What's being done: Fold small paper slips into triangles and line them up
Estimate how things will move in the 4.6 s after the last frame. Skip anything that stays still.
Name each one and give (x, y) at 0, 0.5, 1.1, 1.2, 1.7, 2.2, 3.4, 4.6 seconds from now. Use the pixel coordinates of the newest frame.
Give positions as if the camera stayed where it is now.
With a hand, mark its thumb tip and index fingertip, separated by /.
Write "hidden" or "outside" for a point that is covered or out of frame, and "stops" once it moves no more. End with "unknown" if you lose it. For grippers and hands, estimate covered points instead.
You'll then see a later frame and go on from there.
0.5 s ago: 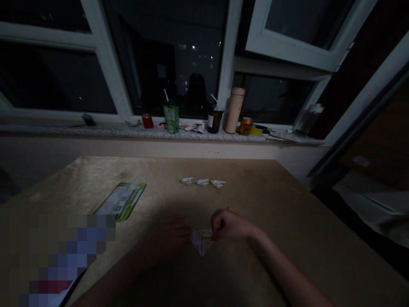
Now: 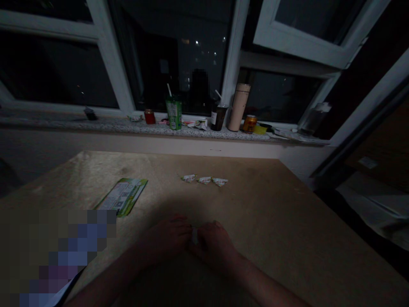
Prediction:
left hand: (190, 239)/(193, 243) (191, 237)/(192, 232) (193, 234)/(192, 232) (194, 232)/(193, 231) (209, 287)/(206, 254) (202, 287)/(199, 249) (199, 273)/(193, 241) (188, 252)/(193, 239)
right hand: (190, 247)/(199, 246) (193, 243)/(194, 241) (199, 257)/(193, 247) (199, 254)/(194, 249) (199, 254)/(196, 252) (200, 254)/(196, 251) (198, 252)/(195, 250) (198, 250)/(195, 246)

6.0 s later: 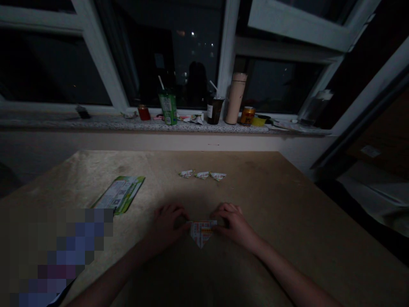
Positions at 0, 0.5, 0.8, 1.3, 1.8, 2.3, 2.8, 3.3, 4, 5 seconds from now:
left hand: (189, 225)/(188, 220) (191, 231)/(191, 226) (191, 229)/(193, 224) (190, 234)/(201, 232) (195, 244)/(205, 236) (195, 252)/(207, 236) (212, 285)/(208, 238) (209, 287)/(207, 237) (207, 274)/(204, 232) (208, 277)/(207, 236)
right hand: (214, 229)/(211, 220) (212, 230)/(208, 219) (211, 230)/(211, 226) (212, 230)/(213, 234) (213, 239)/(211, 241) (214, 247)/(206, 241) (213, 251)/(206, 235) (211, 253)/(204, 229) (206, 249)/(201, 226) (211, 244)/(205, 228)

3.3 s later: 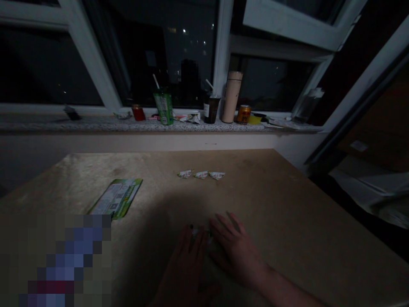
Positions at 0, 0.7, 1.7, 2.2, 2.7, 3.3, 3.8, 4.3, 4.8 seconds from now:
printed white and green paper slip: (201, 233) (204, 232) (199, 229) (203, 229) (207, 228) (208, 231) (207, 227) (205, 222) (202, 220)
left hand: (212, 285)/(209, 236) (210, 273)/(205, 232) (211, 276)/(208, 235) (209, 276)/(208, 235) (208, 257)/(205, 230) (196, 236)/(203, 235) (197, 227)/(201, 226) (195, 226)/(202, 217) (208, 261)/(215, 228)
right hand: (213, 252)/(206, 229) (208, 248)/(202, 225) (213, 243)/(206, 227) (217, 235)/(210, 226) (218, 233)/(211, 224) (217, 233)/(214, 231) (217, 228)/(221, 232) (216, 225)/(218, 227) (216, 226)/(218, 227)

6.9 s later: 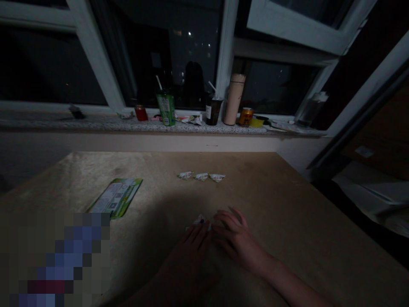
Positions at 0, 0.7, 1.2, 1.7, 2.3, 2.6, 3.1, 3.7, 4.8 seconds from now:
left hand: (215, 278)/(215, 233) (214, 278)/(215, 233) (214, 277)/(215, 233) (216, 280)/(216, 234) (215, 278)/(217, 233) (214, 276)/(217, 234) (187, 233)/(184, 223) (188, 231)/(185, 226) (191, 245)/(192, 231)
right hand: (217, 240)/(209, 230) (221, 238)/(212, 231) (220, 236)/(214, 234) (220, 237)/(211, 234) (220, 238)/(214, 238) (220, 240)/(210, 234) (216, 245)/(208, 237) (202, 247)/(194, 236) (203, 247)/(195, 232)

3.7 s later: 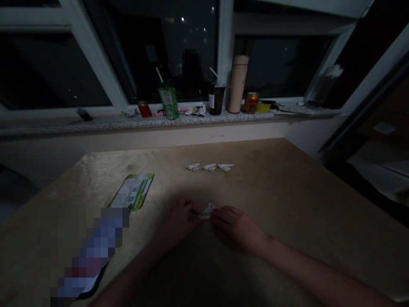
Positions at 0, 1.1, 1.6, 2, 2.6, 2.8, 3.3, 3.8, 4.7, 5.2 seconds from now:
left hand: (201, 219)/(198, 214) (206, 230)/(205, 218) (210, 235)/(208, 216) (208, 233)/(207, 215) (207, 233)/(205, 217) (206, 230)/(206, 218) (206, 231)/(206, 218) (207, 239)/(204, 218) (205, 246)/(203, 222) (207, 222)/(204, 216)
right hand: (217, 231)/(208, 223) (217, 232)/(209, 219) (218, 231)/(208, 219) (217, 231)/(209, 218) (218, 231)/(208, 218) (223, 223)/(213, 207) (226, 216)/(222, 214) (227, 227)/(222, 217) (226, 230)/(222, 215) (229, 223)/(221, 215)

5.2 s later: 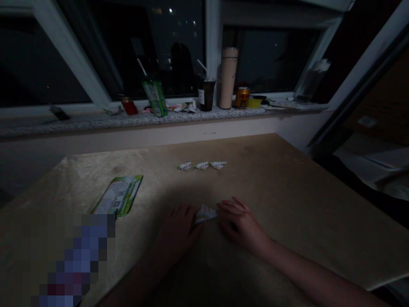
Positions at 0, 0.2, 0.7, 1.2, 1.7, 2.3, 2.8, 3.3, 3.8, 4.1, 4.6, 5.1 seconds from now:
printed white and green paper slip: (206, 214) (206, 211) (208, 210) (208, 201) (207, 204) (207, 211) (206, 212) (205, 212) (205, 207) (206, 208) (204, 206) (207, 211)
left hand: (200, 223)/(197, 217) (203, 219)/(202, 207) (206, 216)/(208, 208) (208, 212)/(209, 204) (210, 215)/(208, 202) (208, 215)/(208, 204) (201, 212)/(205, 200) (199, 212)/(206, 204) (209, 213)/(208, 197) (210, 216)/(207, 200) (209, 215)/(207, 218) (211, 221)/(209, 223)
right hand: (222, 223)/(215, 214) (222, 221)/(215, 214) (220, 212)/(217, 214) (216, 200)/(212, 190) (207, 213)/(206, 201) (211, 210)/(207, 203) (214, 210)/(206, 206) (214, 210)/(206, 206) (212, 210)/(210, 201) (212, 209)/(212, 209) (213, 208)/(212, 212) (212, 207)/(213, 214)

